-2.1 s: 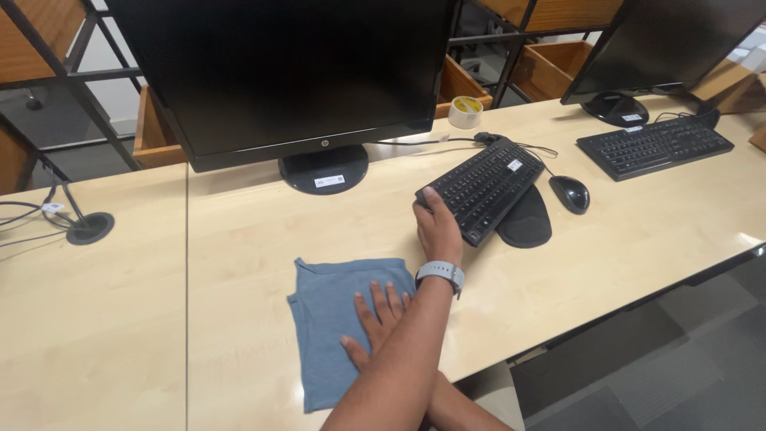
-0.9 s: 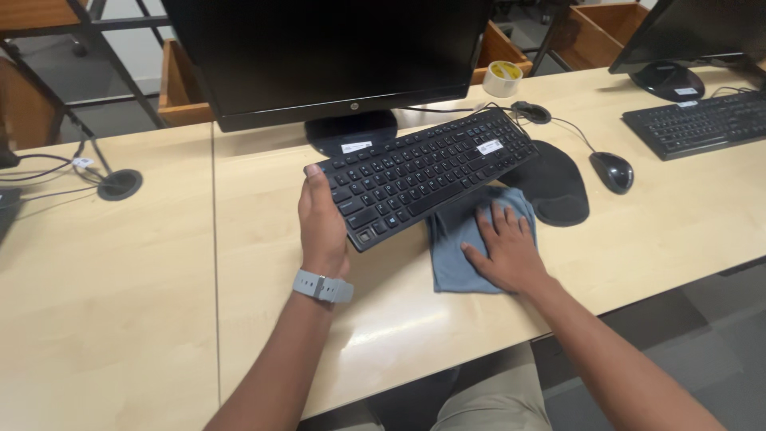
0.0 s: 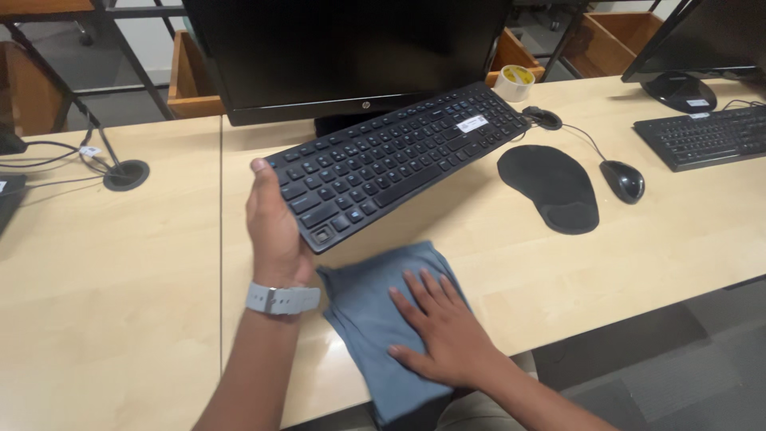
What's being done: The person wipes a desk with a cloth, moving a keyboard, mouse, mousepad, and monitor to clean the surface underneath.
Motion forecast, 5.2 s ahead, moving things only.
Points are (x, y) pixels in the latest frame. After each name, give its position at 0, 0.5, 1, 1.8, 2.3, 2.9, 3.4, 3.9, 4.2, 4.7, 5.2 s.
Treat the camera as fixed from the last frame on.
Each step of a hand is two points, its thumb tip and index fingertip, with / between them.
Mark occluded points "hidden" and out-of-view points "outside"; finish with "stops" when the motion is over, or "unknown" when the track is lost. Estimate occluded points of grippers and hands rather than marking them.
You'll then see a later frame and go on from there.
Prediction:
black keyboard with white label: (393, 160) (379, 153) (387, 150) (388, 143) (394, 151) (401, 172) (404, 172) (398, 172) (400, 170) (411, 167) (403, 162)
blue cleaning cloth: (395, 326) (488, 275) (462, 181) (503, 121) (447, 183) (492, 310) (593, 283) (684, 255) (653, 271) (506, 257) (308, 283)
left hand: (254, 163)/(297, 157) (236, 158)/(281, 150) (254, 150)/(300, 140) (257, 143)/(300, 138) (262, 155)/(304, 144) (278, 178)/(315, 169) (286, 179)/(320, 167) (285, 180)/(319, 168) (289, 174)/(321, 163) (283, 163)/(319, 159) (275, 161)/(312, 158)
right hand: (394, 350)/(395, 289) (475, 291)/(494, 242) (435, 179)/(468, 156) (469, 116)/(497, 103) (420, 181)/(438, 152) (484, 326)/(496, 280) (586, 290)/(611, 259) (664, 247)/(697, 235) (628, 276)/(667, 260) (477, 268)/(509, 226) (287, 303)/(311, 227)

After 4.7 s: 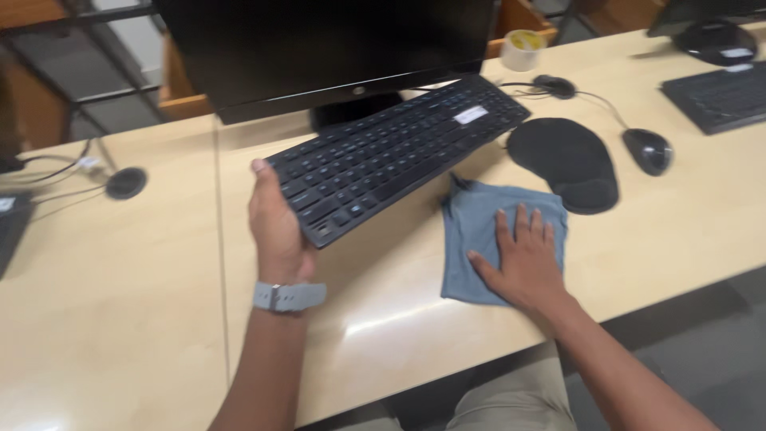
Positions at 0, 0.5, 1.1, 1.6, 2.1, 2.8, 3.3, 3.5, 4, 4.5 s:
black keyboard with white label: (395, 156) (387, 151) (378, 198) (378, 231) (381, 219) (389, 218) stops
blue cleaning cloth: (503, 242) (293, 284) (369, 342) (467, 330) (546, 295) (494, 313) (432, 312) (359, 255) (286, 152) (269, 159)
left hand: (253, 164)/(294, 155) (244, 163)/(285, 155) (223, 208)/(272, 197) (230, 233)/(275, 227) (249, 207)/(258, 236) (278, 225)/(270, 242) (397, 298)/(389, 288) (348, 218)/(341, 208) (279, 163)/(277, 164) (256, 178)/(253, 178)
right hand: (472, 256)/(504, 209) (273, 306)/(293, 226) (363, 390)/(367, 319) (468, 377)/(484, 319) (532, 316)/(557, 272) (479, 331)/(495, 276) (415, 334)/(419, 282) (366, 268)/(374, 217) (278, 167)/(290, 132) (256, 172)/(275, 143)

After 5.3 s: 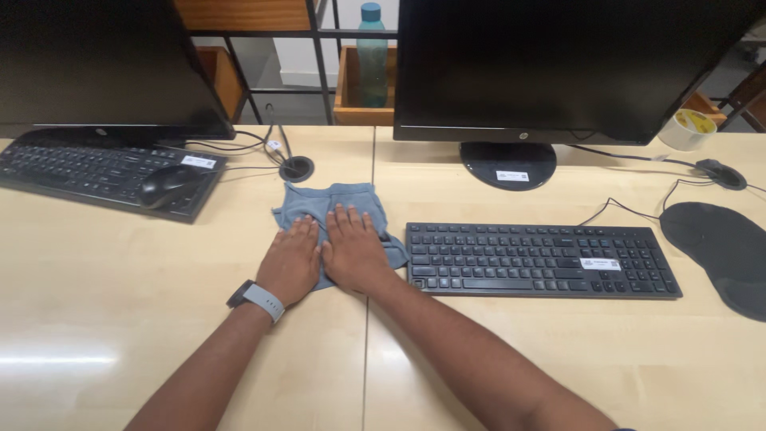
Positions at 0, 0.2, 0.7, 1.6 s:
blue cleaning cloth: (337, 230) (335, 240) (329, 289) (319, 326)
left hand: (318, 250)/(314, 224) (312, 262)/(310, 235) (304, 311)/(305, 276) (289, 341)/(299, 302)
right hand: (324, 245)/(332, 213) (321, 258)/(336, 221) (309, 309)/(332, 266) (297, 345)/(325, 303)

